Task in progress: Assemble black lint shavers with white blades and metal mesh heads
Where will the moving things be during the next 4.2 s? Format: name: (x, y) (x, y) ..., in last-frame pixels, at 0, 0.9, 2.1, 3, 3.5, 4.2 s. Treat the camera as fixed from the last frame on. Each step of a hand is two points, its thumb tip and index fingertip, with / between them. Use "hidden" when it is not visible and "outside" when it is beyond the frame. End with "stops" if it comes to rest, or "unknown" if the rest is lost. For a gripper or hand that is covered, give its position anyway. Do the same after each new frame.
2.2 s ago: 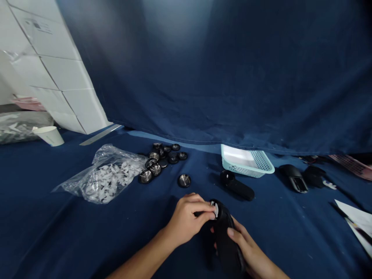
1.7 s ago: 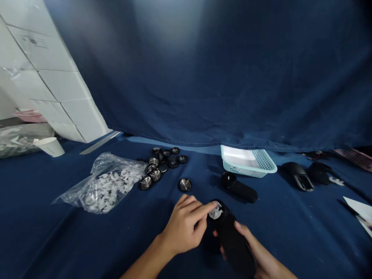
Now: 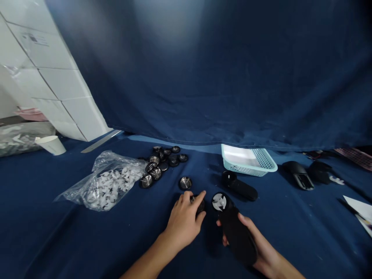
black lint shaver body: (236, 230) (232, 240) (227, 232) (231, 233) (231, 236) (231, 238)
white rotary blade: (219, 202) hidden hidden hidden (220, 212) (217, 214)
round metal mesh head: (196, 203) (210, 209) (211, 211) (210, 216) (194, 204) (197, 217)
left hand: (202, 213)/(206, 194) (215, 222)/(211, 195) (217, 222)/(216, 203) (215, 227)/(211, 208) (191, 206)/(198, 194) (204, 229)/(220, 213)
right hand: (235, 213)/(220, 224) (230, 223)/(219, 210) (225, 247)/(232, 211) (228, 251)/(236, 209) (235, 240)/(233, 202) (230, 240)/(229, 205)

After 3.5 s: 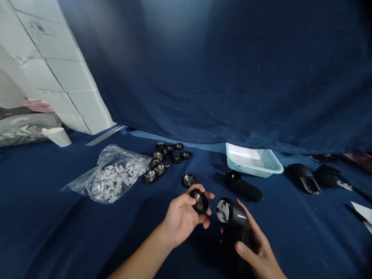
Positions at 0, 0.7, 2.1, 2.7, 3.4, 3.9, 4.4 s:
black lint shaver body: (235, 235) (234, 237) (235, 243) (237, 242) (236, 247) (240, 245) (239, 251)
white rotary blade: (224, 211) (221, 213) hidden (220, 211) (220, 217) (224, 212) (220, 225)
round metal mesh head: (199, 201) (202, 214) (207, 220) (199, 213) (200, 214) (198, 207) (198, 212)
left hand: (196, 203)/(203, 191) (208, 226)/(225, 212) (214, 232)/(215, 216) (206, 212)/(215, 210) (217, 220)/(223, 214) (216, 213)/(223, 206) (217, 223)/(224, 220)
right hand: (239, 239)/(238, 202) (234, 239)/(233, 204) (228, 231)/(224, 209) (236, 221)/(221, 218) (238, 229)/(218, 212) (240, 222)/(220, 227) (240, 230)/(217, 232)

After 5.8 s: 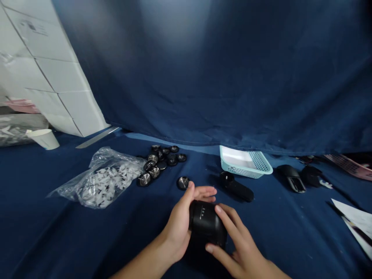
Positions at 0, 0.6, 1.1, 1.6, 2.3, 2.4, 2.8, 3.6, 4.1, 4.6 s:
black lint shaver body: (208, 228) (223, 197) (214, 189) (222, 203) (264, 216) (265, 215) (241, 209) (232, 190) (235, 211) (256, 225)
round metal mesh head: hidden hidden (192, 181) (202, 180) (223, 179) (224, 179) (209, 173) (209, 180) (215, 178) (213, 182)
left hand: (192, 181)/(214, 190) (207, 154)/(236, 162) (201, 139)/(225, 159) (213, 158)/(234, 152) (237, 224)/(243, 147) (230, 213)/(240, 153) (215, 192)/(223, 157) (219, 157)/(216, 179) (215, 196)/(232, 171) (212, 199)/(229, 169)
right hand: (211, 247)/(215, 209) (212, 212)/(232, 170) (224, 192)/(208, 201) (214, 215)/(222, 166) (239, 170)/(223, 226) (243, 169)/(223, 219) (234, 182)/(221, 166) (240, 189)/(245, 191) (235, 211)/(236, 156) (245, 180)/(218, 169)

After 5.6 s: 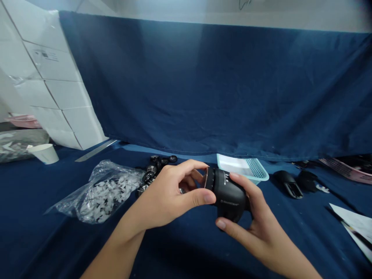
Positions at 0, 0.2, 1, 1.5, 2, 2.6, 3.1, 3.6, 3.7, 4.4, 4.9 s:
black lint shaver body: (231, 198) (235, 219) (241, 233) (228, 218) (229, 208) (249, 243) (240, 238) (231, 214) (229, 210) (245, 240) (239, 238)
round metal mesh head: (210, 184) (210, 189) (204, 191) (206, 186) (208, 194) (204, 206) (206, 201) (207, 203) (206, 203) (210, 192) (208, 191)
left hand: (216, 199)/(214, 173) (215, 216)/(219, 172) (205, 211)/(215, 177) (216, 206)/(211, 175) (216, 207)/(218, 192) (194, 209)/(225, 205) (209, 225)/(220, 183) (218, 201)/(213, 200) (216, 192)/(212, 198) (208, 221)/(225, 215) (222, 214)/(214, 165)
right hand: (220, 222)/(226, 175) (231, 215)/(225, 171) (229, 196)/(213, 177) (222, 225)/(223, 174) (221, 233)/(221, 186) (242, 203)/(206, 188) (234, 219)/(218, 181) unknown

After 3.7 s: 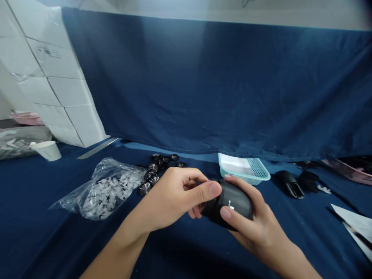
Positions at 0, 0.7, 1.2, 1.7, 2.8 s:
black lint shaver body: (232, 208) (248, 238) (243, 237) (229, 228) (223, 214)
round metal mesh head: (209, 200) (213, 189) (211, 189) (215, 185) (215, 198)
left hand: (220, 189)/(216, 195) (212, 218)/(229, 212) (226, 212)/(218, 163) (210, 197)/(205, 156) (224, 229)/(229, 182)
right hand: (226, 214)/(218, 204) (236, 197)/(210, 183) (239, 203)/(214, 182) (233, 214)/(224, 173) (218, 223)/(233, 174)

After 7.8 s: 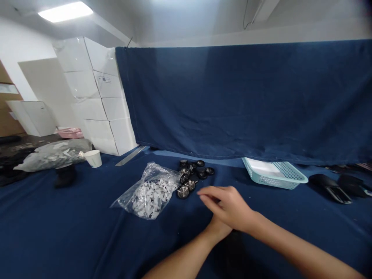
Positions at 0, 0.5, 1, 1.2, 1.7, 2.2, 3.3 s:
white rotary blade: hidden hidden (181, 174) (211, 164) (244, 188) (236, 196) (231, 202)
right hand: (204, 198)/(197, 196) (163, 194)/(163, 188) (183, 173)/(182, 174) (213, 161)/(214, 164) (249, 182)/(242, 183) (241, 198)/(239, 191) (238, 211)/(234, 208)

